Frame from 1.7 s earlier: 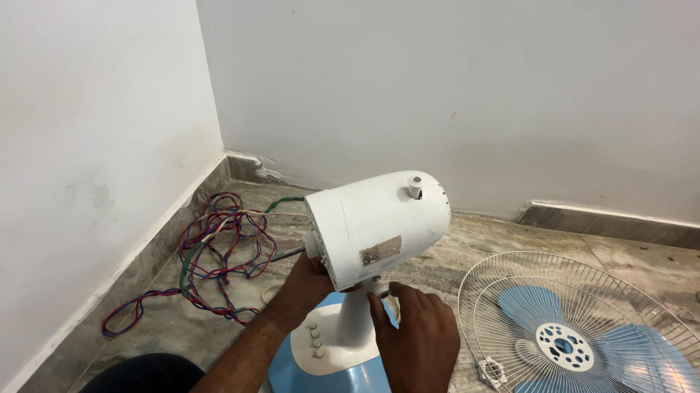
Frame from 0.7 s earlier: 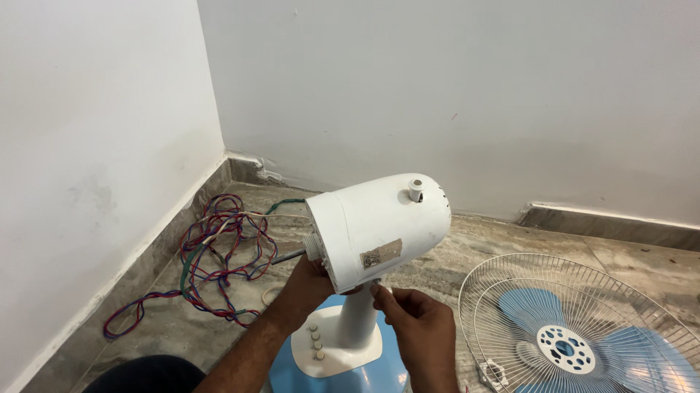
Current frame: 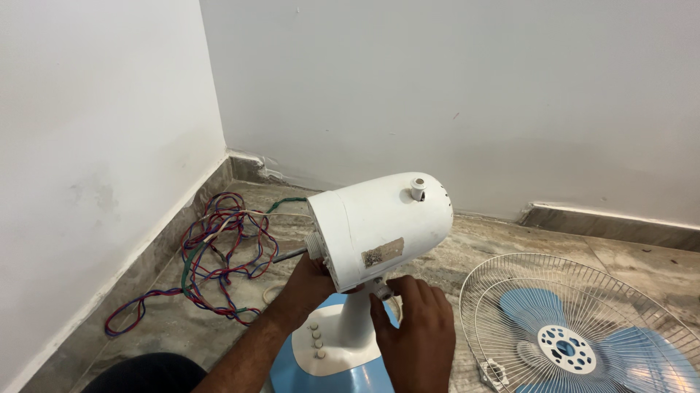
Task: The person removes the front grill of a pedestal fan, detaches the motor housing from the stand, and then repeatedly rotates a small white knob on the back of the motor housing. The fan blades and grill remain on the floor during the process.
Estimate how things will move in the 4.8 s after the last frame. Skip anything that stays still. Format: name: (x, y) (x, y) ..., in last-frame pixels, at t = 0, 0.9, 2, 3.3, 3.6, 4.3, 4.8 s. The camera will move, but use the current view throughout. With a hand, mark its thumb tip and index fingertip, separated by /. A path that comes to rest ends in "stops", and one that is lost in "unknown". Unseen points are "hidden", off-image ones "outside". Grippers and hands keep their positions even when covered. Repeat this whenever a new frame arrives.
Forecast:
right hand: (373, 299)/(392, 289) (398, 280)/(368, 302) (388, 281)/(374, 303) (370, 296)/(391, 286) (391, 276)/(372, 305) (391, 277)/(370, 302) (375, 287)/(377, 304)

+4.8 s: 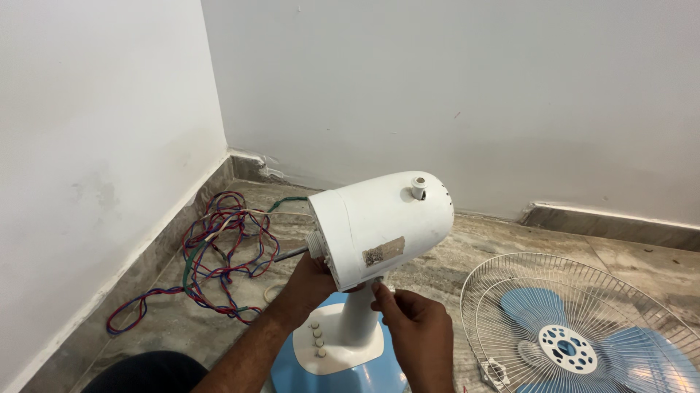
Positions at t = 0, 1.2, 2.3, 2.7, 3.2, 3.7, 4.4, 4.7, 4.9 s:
right hand: (376, 287)/(379, 305) (379, 281)/(384, 292) (372, 288)/(380, 306) (374, 298)/(391, 284) (373, 283)/(388, 288) (398, 275)/(366, 298) (385, 279)/(371, 298) (376, 284)/(376, 299) (371, 286)/(384, 295)

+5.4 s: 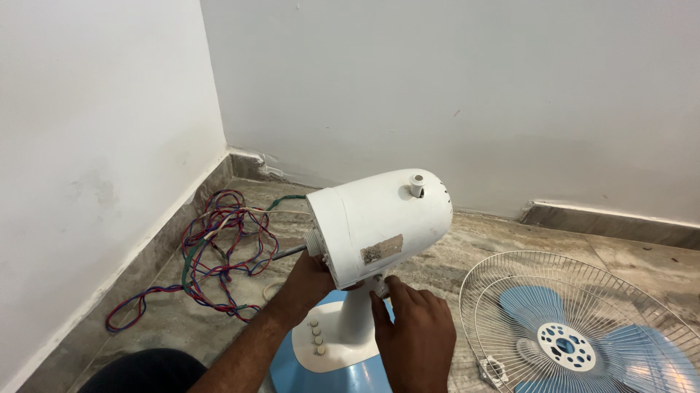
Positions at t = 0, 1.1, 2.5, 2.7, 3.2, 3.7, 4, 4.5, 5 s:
right hand: (373, 296)/(391, 280) (397, 277)/(369, 300) (369, 290)/(381, 297) (371, 294)/(390, 276) (377, 295)/(388, 276) (393, 274)/(370, 297) (398, 278)/(367, 296) (391, 277)/(372, 297) (370, 283)/(383, 291)

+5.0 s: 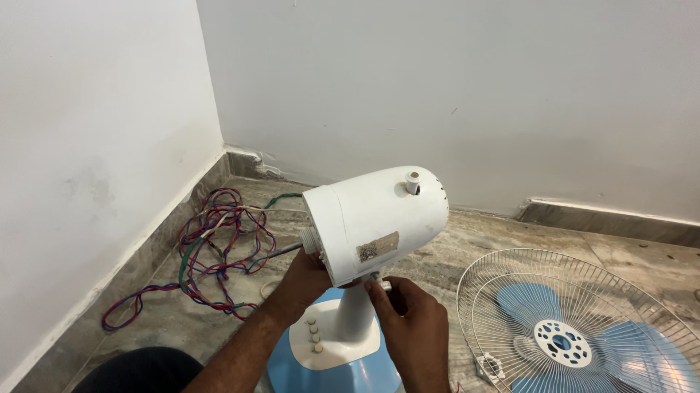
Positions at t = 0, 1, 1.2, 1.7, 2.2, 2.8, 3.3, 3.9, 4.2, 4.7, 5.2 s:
right hand: (368, 282)/(381, 289) (373, 284)/(380, 278) (387, 281)/(381, 278) (400, 282)/(384, 279) (396, 280)/(382, 282) (381, 280)/(372, 289) (374, 295)/(371, 290) (369, 291)/(368, 288) (378, 282)/(370, 288) (397, 281)/(383, 281) (390, 277)/(375, 280)

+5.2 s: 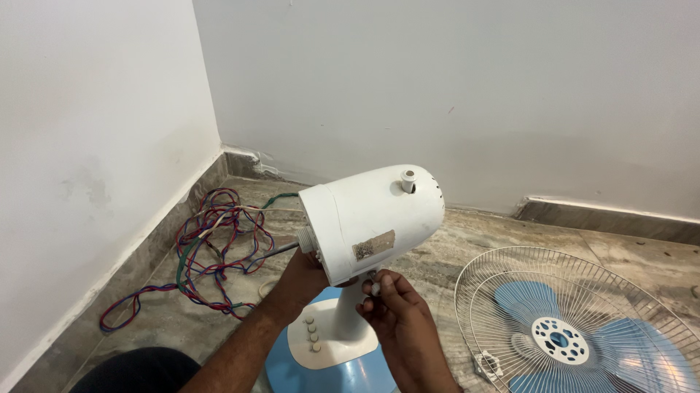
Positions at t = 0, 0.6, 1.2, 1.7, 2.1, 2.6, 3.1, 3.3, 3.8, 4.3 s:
right hand: (388, 276)/(372, 280) (371, 301)/(367, 290) (365, 284)/(369, 282) (388, 275)/(367, 296) (379, 278)/(362, 296) (365, 296)/(380, 280) (369, 278)/(370, 296) (375, 280)/(364, 300) (362, 295)/(384, 280) (363, 299)/(384, 280)

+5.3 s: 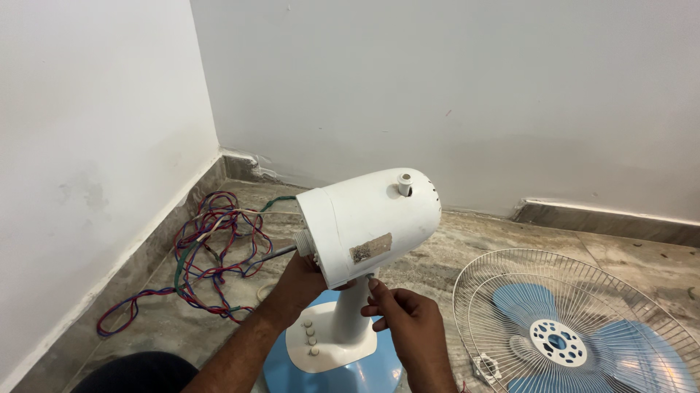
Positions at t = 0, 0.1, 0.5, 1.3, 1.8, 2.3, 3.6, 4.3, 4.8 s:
right hand: (374, 283)/(369, 308) (372, 284)/(370, 309) (366, 289)/(374, 304) (372, 302)/(387, 296) (372, 278)/(371, 299) (377, 277)/(363, 307) (359, 295)/(385, 294) (383, 273)/(365, 311) (380, 277)/(367, 307)

